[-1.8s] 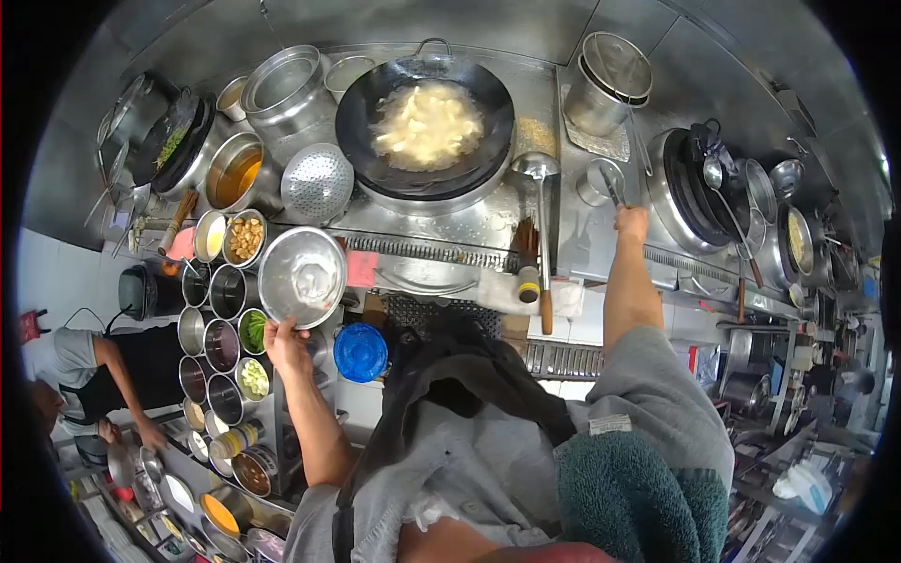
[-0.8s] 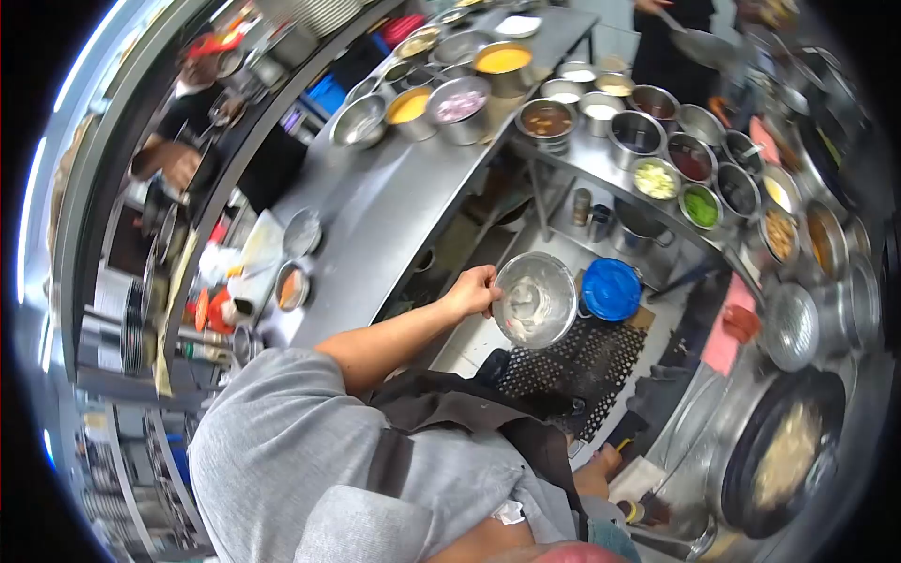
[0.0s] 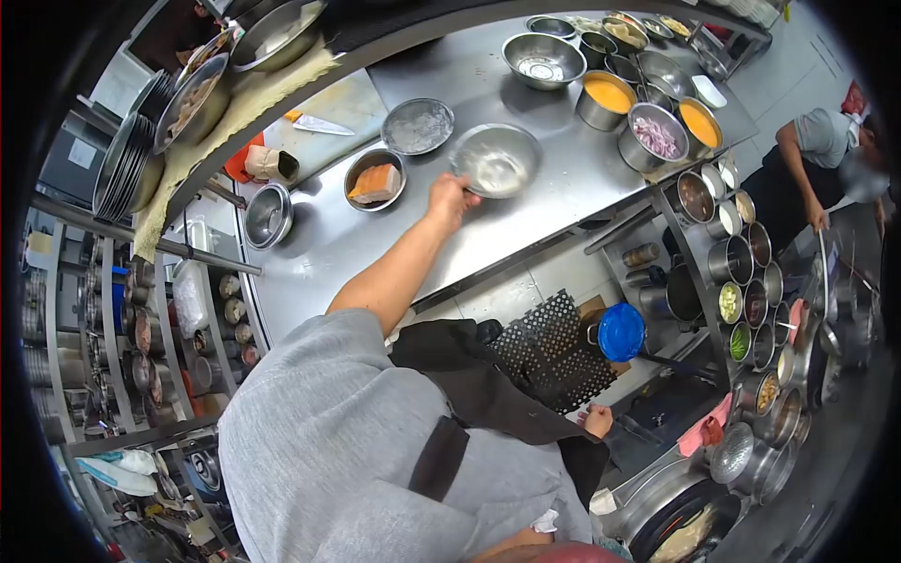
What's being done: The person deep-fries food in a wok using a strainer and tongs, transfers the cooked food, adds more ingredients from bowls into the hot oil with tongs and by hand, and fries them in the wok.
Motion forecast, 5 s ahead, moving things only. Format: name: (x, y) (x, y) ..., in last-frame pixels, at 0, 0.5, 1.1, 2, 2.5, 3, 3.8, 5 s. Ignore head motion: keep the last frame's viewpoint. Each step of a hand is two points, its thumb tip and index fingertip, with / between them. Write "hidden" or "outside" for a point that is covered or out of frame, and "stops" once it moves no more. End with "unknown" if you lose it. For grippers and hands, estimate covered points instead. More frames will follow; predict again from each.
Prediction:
steel bowl with batter residue: (496, 160) (407, 116) (407, 116) (407, 116) hidden hidden hidden hidden
left hand: (466, 174)/(466, 177) (530, 279)/(533, 273) (560, 247)/(572, 237) (530, 245)/(539, 226) (531, 244)/(539, 227) (536, 248)/(546, 232) (582, 365)/(587, 359) (732, 424)/(730, 423)
right hand: (593, 404)/(593, 408) (564, 426)/(565, 429) (547, 446)/(549, 450) (548, 412)/(549, 417) (547, 428)/(550, 432) (563, 416)/(563, 418) (485, 491)/(481, 490) (563, 530)/(560, 538)

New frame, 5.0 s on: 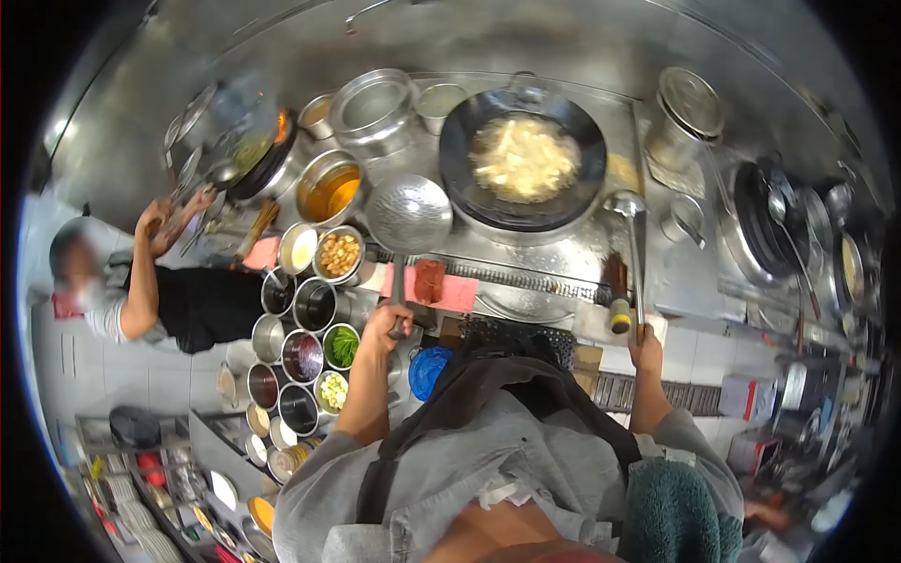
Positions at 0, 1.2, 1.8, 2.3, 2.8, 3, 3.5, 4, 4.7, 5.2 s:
perforated steel skimmer: (408, 214) (448, 101) (503, 145) (537, 159) (531, 146) (534, 143) (537, 139) (549, 145) (556, 149) (557, 151)
long ladle with wooden handle: (633, 260) (660, 204) (623, 197) (620, 194) (612, 168) (606, 166) (610, 184) (617, 174) (609, 195) (616, 185)
batch of battered food pieces: (525, 156) (525, 156) (530, 162) (544, 163) (543, 151) (546, 149) (547, 147) (557, 144) (564, 140) (558, 151)
left hand: (408, 313)/(409, 308) (472, 216)/(461, 203) (539, 214)/(541, 217) (566, 225)/(567, 230) (568, 218)/(569, 221) (569, 218)/(570, 221) (574, 218)/(574, 221) (581, 222)/(580, 224) stops
right hand: (638, 340)/(645, 328) (695, 293)/(697, 282) (683, 252)/(680, 237) (680, 265)/(675, 250) (667, 238)/(666, 209) (668, 237)/(666, 207) (676, 259)/(673, 231) (674, 251)/(671, 226) (677, 267)/(672, 242) (675, 260)/(668, 237)

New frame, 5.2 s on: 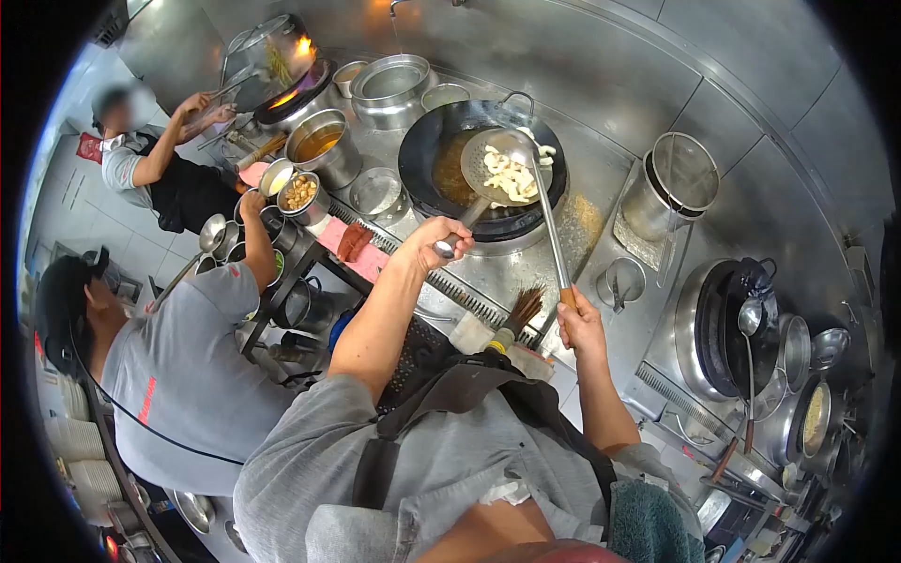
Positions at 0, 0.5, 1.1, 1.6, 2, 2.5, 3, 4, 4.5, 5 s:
perforated steel skimmer: (497, 166) (491, 164) (483, 161) (477, 160) (477, 165) (472, 166) (467, 152) (476, 165) (471, 158) (466, 160)
long ladle with wooden handle: (549, 218) (549, 215) (553, 211) (545, 201) (534, 198) (531, 198) (533, 209) (539, 228) (531, 220) (522, 215)
batch of battered food pieces: (514, 172) (515, 168) (493, 157) (486, 168) (497, 165) (497, 164) (486, 163) (493, 170) stops
left hand: (467, 232)/(466, 233) (460, 232)/(459, 233) (451, 232)/(451, 233) (447, 229)/(447, 230) (448, 235)/(447, 237) (445, 237)/(444, 238) (438, 229)/(442, 232) (449, 217)/(447, 216) (439, 229)/(436, 230) (437, 228)/(438, 228)
right hand: (560, 306)/(569, 283) (562, 300)/(575, 274) (574, 303)/(584, 276) (574, 306)/(584, 277) (557, 284)/(568, 258) (554, 288)/(566, 264) (559, 310)/(567, 282) (562, 298)/(567, 275) (556, 309)/(565, 283) (547, 291)/(557, 264)

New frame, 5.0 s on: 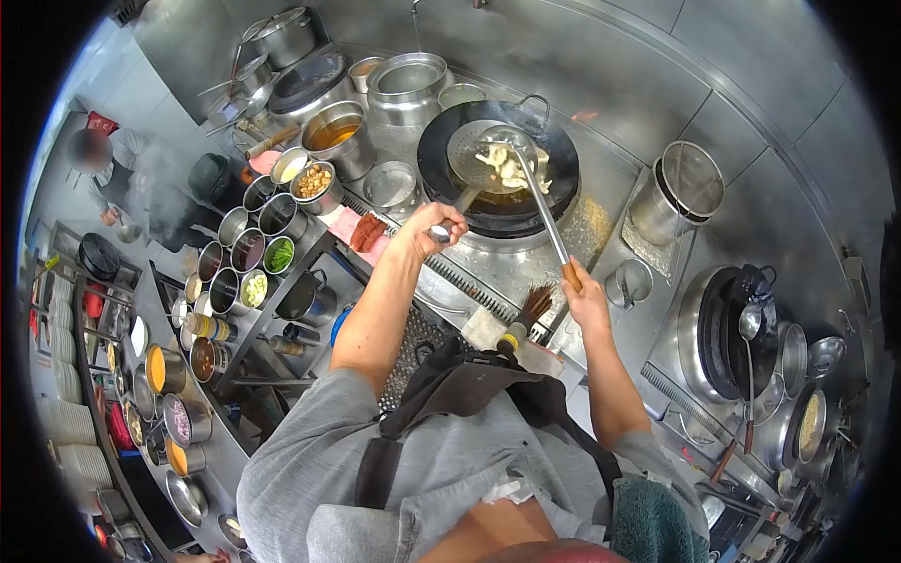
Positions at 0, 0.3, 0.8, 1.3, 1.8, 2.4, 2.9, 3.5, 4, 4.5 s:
perforated steel skimmer: (486, 156) (479, 152) (477, 139) (405, 103) (375, 171) (383, 179) stops
long ladle with wooden handle: (543, 210) (542, 211) (527, 224) (593, 243) (567, 214) (509, 153) (560, 190) (551, 310) hidden hidden
batch of battered food pieces: (512, 166) (500, 166) (500, 153) (498, 166) stops
left hand: (461, 217)/(462, 218) (452, 216)/(450, 215) (447, 214)/(449, 215) (381, 205)/(375, 194) (342, 235)/(343, 237) (325, 242)/(329, 242) (300, 296)/(306, 308) (358, 367)/(356, 380) (300, 433)/(298, 425) (261, 495)/(252, 496)
right hand: (565, 284)/(575, 258) (571, 307)/(578, 281) (558, 310)/(565, 288) (579, 331)/(595, 315) (568, 316)/(589, 295) (527, 225)/(540, 203) (573, 269)/(585, 251) (533, 388)/(553, 370) (462, 355)/(458, 341) (356, 417)/(352, 412)

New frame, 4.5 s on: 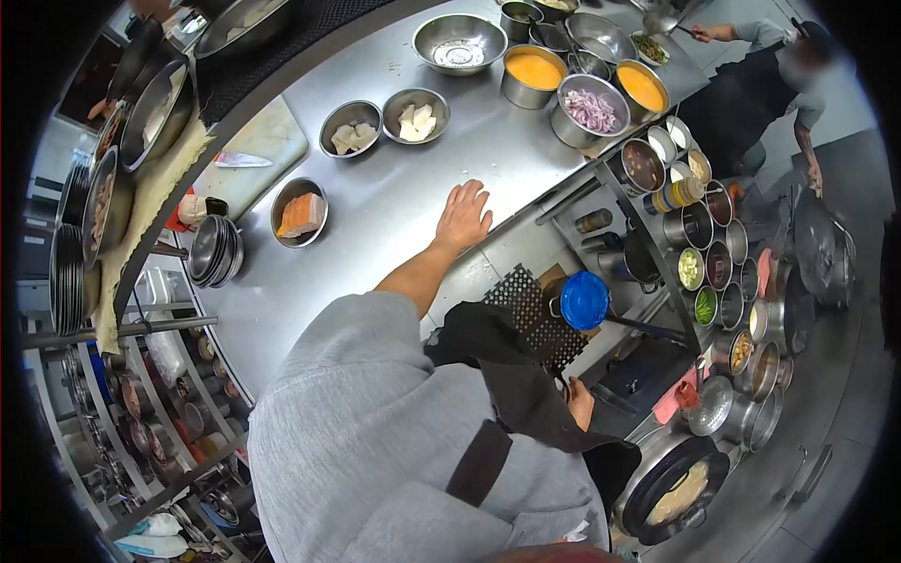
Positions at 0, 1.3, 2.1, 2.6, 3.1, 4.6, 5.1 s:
small steel bowl: (415, 117) (626, 367) (588, 385) (611, 411) (645, 414) (508, 199) (508, 199)
bunch of white food slices: (417, 122) (607, 353) (538, 365) (562, 353) (614, 322) (491, 210) (612, 384)
left hand: (488, 211)/(485, 191) (621, 346)/(638, 331) (573, 429)/(590, 420) (615, 414)/(621, 412) (666, 367)/(674, 361) (554, 229)/(564, 215) (651, 452)/(655, 447)
right hand: (569, 387)/(572, 379) (643, 403)/(636, 408) (607, 406)/(600, 415) (617, 418)/(611, 422) (628, 410)/(622, 415) (594, 404)/(593, 402) (547, 524)/(547, 523)

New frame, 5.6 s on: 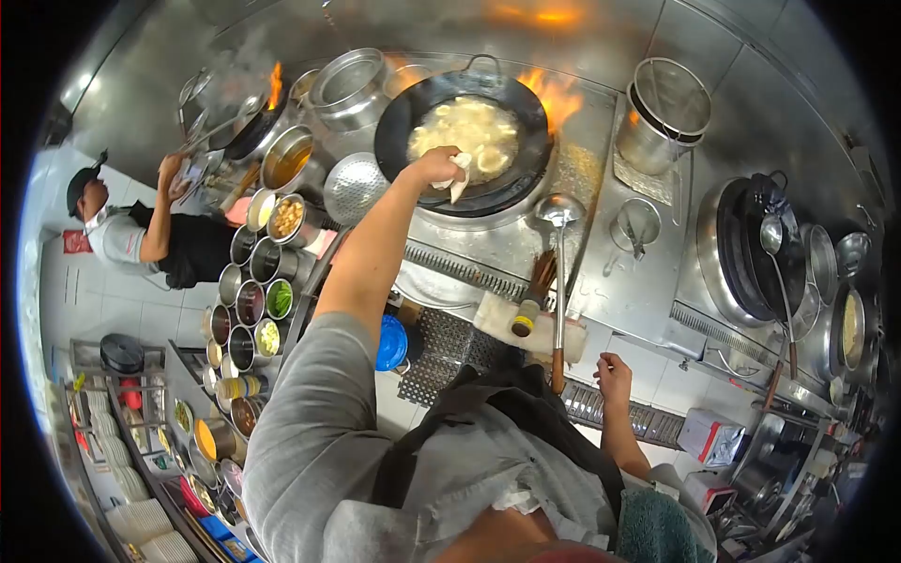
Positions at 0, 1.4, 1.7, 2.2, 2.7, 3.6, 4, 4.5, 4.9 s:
fine mesh strainer: (672, 96) (672, 96) (672, 96) (672, 99) (425, 140) (493, 106) (469, 76) (460, 131) (463, 134)
left hand: (462, 177)/(462, 157) (406, 461)/(409, 467) (408, 452)/(409, 460) (380, 404)/(377, 404) (398, 451)/(399, 458) (401, 449)/(402, 452) (400, 444)/(403, 447) (394, 446)/(395, 449) (399, 454)/(402, 458)
right hand: (602, 361)/(601, 357) (588, 292)/(591, 286) (679, 210)/(700, 201) (647, 168)/(648, 177) (551, 276)/(546, 252) (541, 221)/(542, 209) (543, 199)/(541, 177) (555, 221)/(545, 199) (546, 244)/(540, 221)

